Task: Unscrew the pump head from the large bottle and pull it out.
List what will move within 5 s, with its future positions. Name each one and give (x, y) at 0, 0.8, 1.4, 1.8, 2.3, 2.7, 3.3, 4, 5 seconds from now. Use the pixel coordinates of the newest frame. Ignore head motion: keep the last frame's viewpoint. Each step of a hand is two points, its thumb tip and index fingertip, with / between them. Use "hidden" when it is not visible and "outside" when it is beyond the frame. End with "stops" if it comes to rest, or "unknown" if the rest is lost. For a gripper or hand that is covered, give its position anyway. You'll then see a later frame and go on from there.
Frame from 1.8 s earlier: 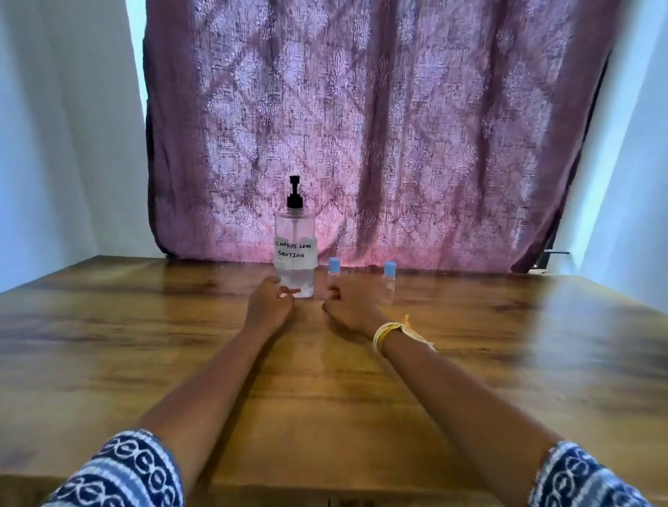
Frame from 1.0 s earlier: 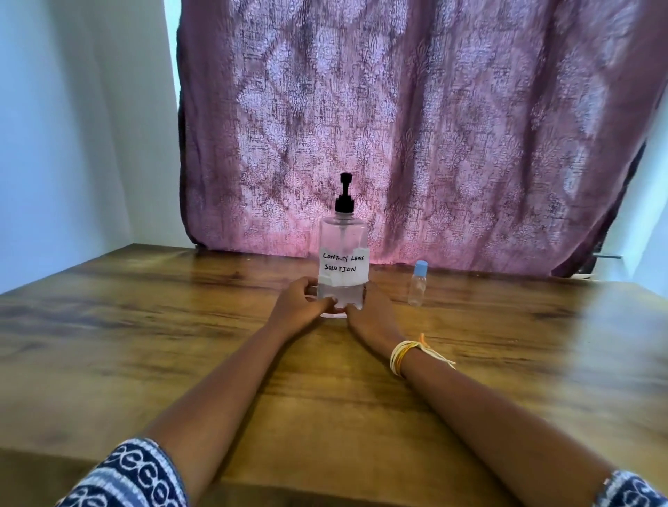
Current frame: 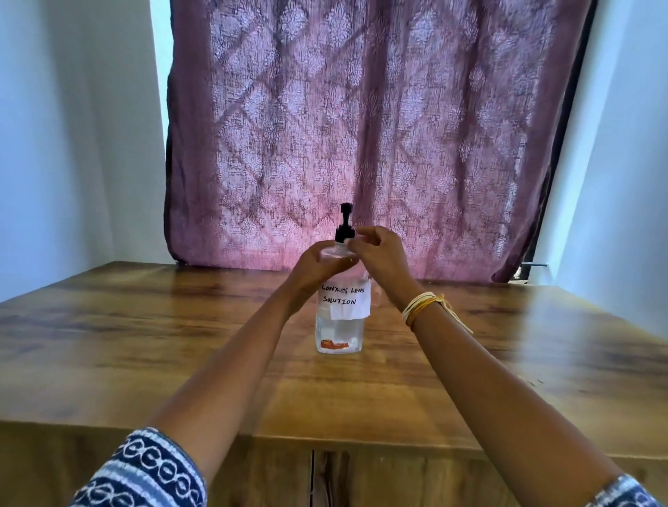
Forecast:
black pump head with tube: (345, 231) (342, 230) (343, 228) (344, 230) (347, 226) (346, 225) (344, 229) (343, 225) (456, 187)
right hand: (345, 239)/(353, 232) (342, 238)/(329, 226) (330, 242)/(332, 222) (337, 239)/(333, 218) (334, 236)/(346, 214) (339, 235)/(347, 212) (342, 234)/(343, 214) (339, 232)/(337, 224) (456, 175)/(455, 181)

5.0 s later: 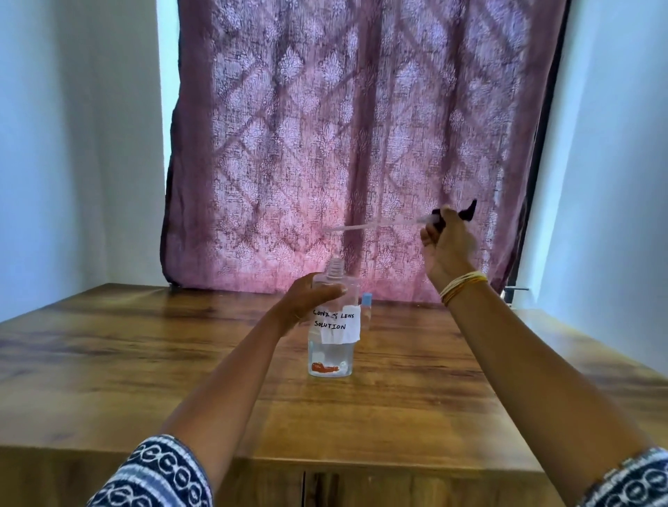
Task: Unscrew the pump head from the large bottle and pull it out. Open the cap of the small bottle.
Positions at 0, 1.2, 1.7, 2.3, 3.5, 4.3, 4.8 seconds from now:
large clear labeled bottle: (333, 323) (325, 317) (296, 307) stops
black pump head with tube: (437, 220) (410, 341) (416, 342) stops
left hand: (348, 292)/(347, 283) (325, 367)/(314, 336) (297, 350)/(282, 318) (301, 345)/(286, 316) (362, 346)/(352, 342) (368, 354)/(363, 344) (368, 356)/(362, 345)
right hand: (437, 209)/(436, 214) (403, 327)/(416, 342) (345, 326)/(344, 328) (313, 305)/(314, 312) (354, 357)/(353, 335) (347, 339)/(356, 311) (357, 333)/(361, 309)

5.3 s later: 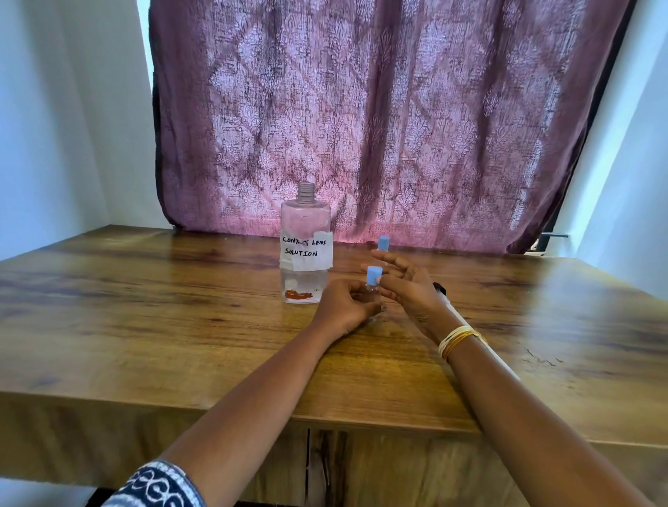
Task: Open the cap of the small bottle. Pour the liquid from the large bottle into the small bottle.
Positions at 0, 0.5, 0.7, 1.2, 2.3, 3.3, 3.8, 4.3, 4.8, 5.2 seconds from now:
large clear labeled bottle: (304, 248) (304, 248) (304, 248) (304, 248) (305, 248) (336, 254) (340, 259) (347, 258) (351, 258) (353, 257)
small clear bottle: (372, 296) (371, 295) (368, 293) (367, 295) (289, 306) (304, 299) (309, 303) (306, 302) stops
small blue cap: (374, 275) (397, 265) (404, 281) (402, 293) hidden hidden hidden hidden hidden hidden
left hand: (384, 306)/(378, 292) (383, 307)/(375, 289) (385, 313)/(371, 287) (370, 315)/(370, 296) (302, 306)/(299, 297) (311, 303)/(307, 286) (309, 288)/(310, 278) (305, 287)/(310, 278) stops
right hand: (373, 282)/(372, 257) (389, 271)/(400, 266) (396, 283)/(397, 277) (395, 302)/(409, 280) (285, 228)/(295, 216) (320, 273)/(323, 236) (317, 273)/(319, 243) (320, 272)/(321, 244) (324, 273)/(319, 247) (326, 270)/(320, 246)

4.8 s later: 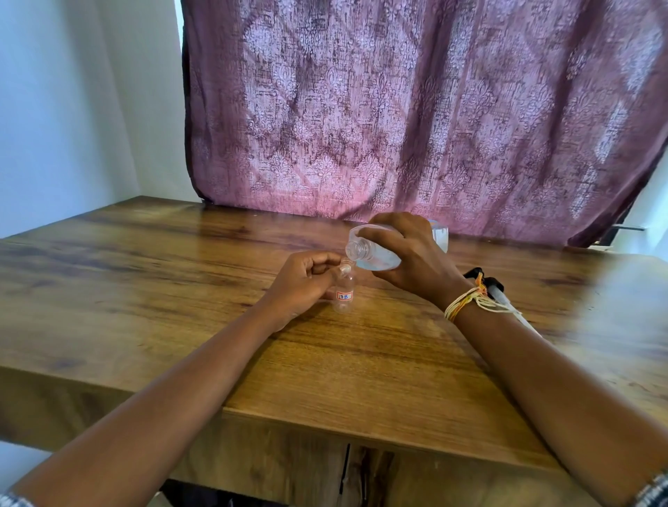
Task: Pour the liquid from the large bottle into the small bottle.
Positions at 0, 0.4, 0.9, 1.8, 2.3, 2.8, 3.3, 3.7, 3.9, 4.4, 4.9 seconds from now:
right hand: (365, 260)/(361, 230) (368, 256)/(363, 229) (368, 254)/(362, 229) (370, 251)/(363, 226) (371, 249)/(364, 224) stops

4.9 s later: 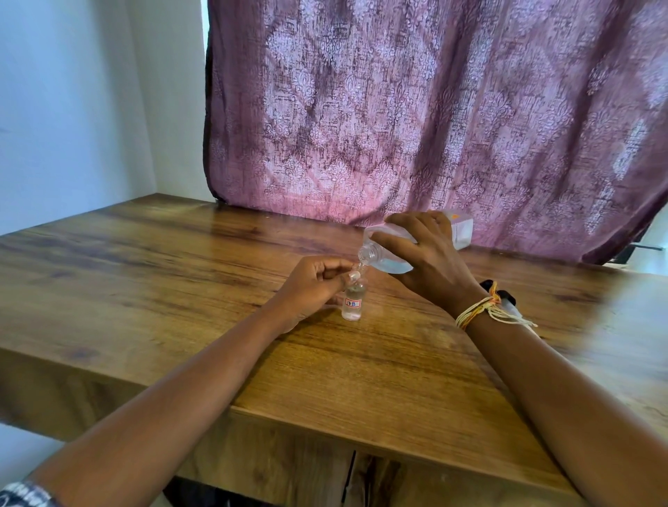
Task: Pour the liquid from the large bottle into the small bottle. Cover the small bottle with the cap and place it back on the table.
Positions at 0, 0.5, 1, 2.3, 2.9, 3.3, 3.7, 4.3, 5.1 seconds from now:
large clear labeled bottle: (414, 244) (414, 243) (402, 243) (369, 223) stops
small clear bottle: (353, 298) (353, 298) (354, 297) (359, 298) (390, 299) (401, 303) stops
small blue cap: hidden hidden hidden hidden (431, 286) (406, 271) stops
left hand: (352, 279)/(358, 267) (351, 278)/(358, 267) (353, 278)/(361, 267) (368, 310)/(368, 290) (399, 314)/(397, 296) (408, 313)/(406, 296) stops
right hand: (386, 254)/(377, 229) (382, 257)/(376, 230) (374, 256)/(379, 221) (433, 276)/(427, 265) (428, 289)/(432, 284) (408, 274)/(402, 257) (391, 279)/(417, 266) (398, 278)/(401, 259) (404, 279)/(407, 260)

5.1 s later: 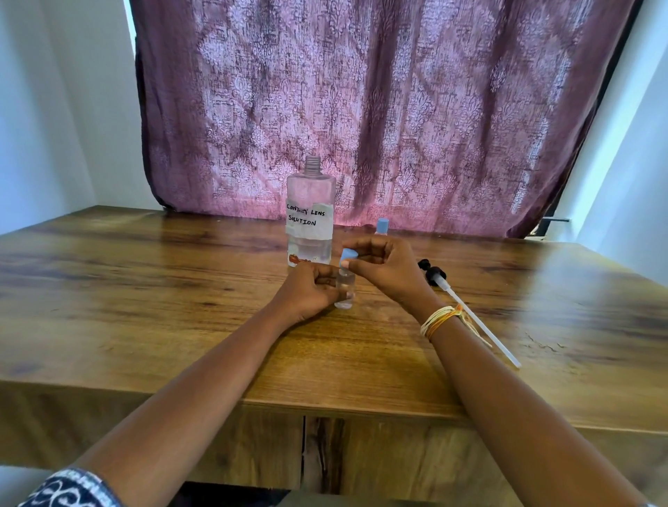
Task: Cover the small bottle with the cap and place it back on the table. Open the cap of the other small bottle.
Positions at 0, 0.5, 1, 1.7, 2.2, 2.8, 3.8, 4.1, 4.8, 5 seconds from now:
small clear bottle: (344, 287) (345, 287) (345, 287) (345, 288) (345, 289) (346, 286) (404, 265) stops
small blue cap: (349, 256) (348, 259) (347, 260) (347, 260) (348, 259) (348, 261) (406, 245) stops
small clear bottle with blue cap: (382, 230) (382, 230) (382, 230) (382, 230) (382, 230) (382, 230) (382, 230) (382, 230) (376, 226) (358, 234)
left hand: (351, 295)/(351, 278) (352, 295)/(351, 278) (352, 294)/(351, 279) (351, 296)/(350, 278) (352, 297)/(348, 279) (357, 307)/(348, 287) (353, 304)/(355, 296) (334, 288)/(340, 287) (314, 278)/(331, 274) (313, 278)/(330, 275)
right hand: (343, 264)/(345, 247) (352, 266)/(346, 239) (355, 265)/(355, 232) (347, 272)/(348, 240) (342, 272)/(344, 253) (340, 286)/(343, 266) (386, 260)/(410, 245) (360, 255)/(364, 237) (373, 235)/(387, 238) (356, 243)/(363, 245)

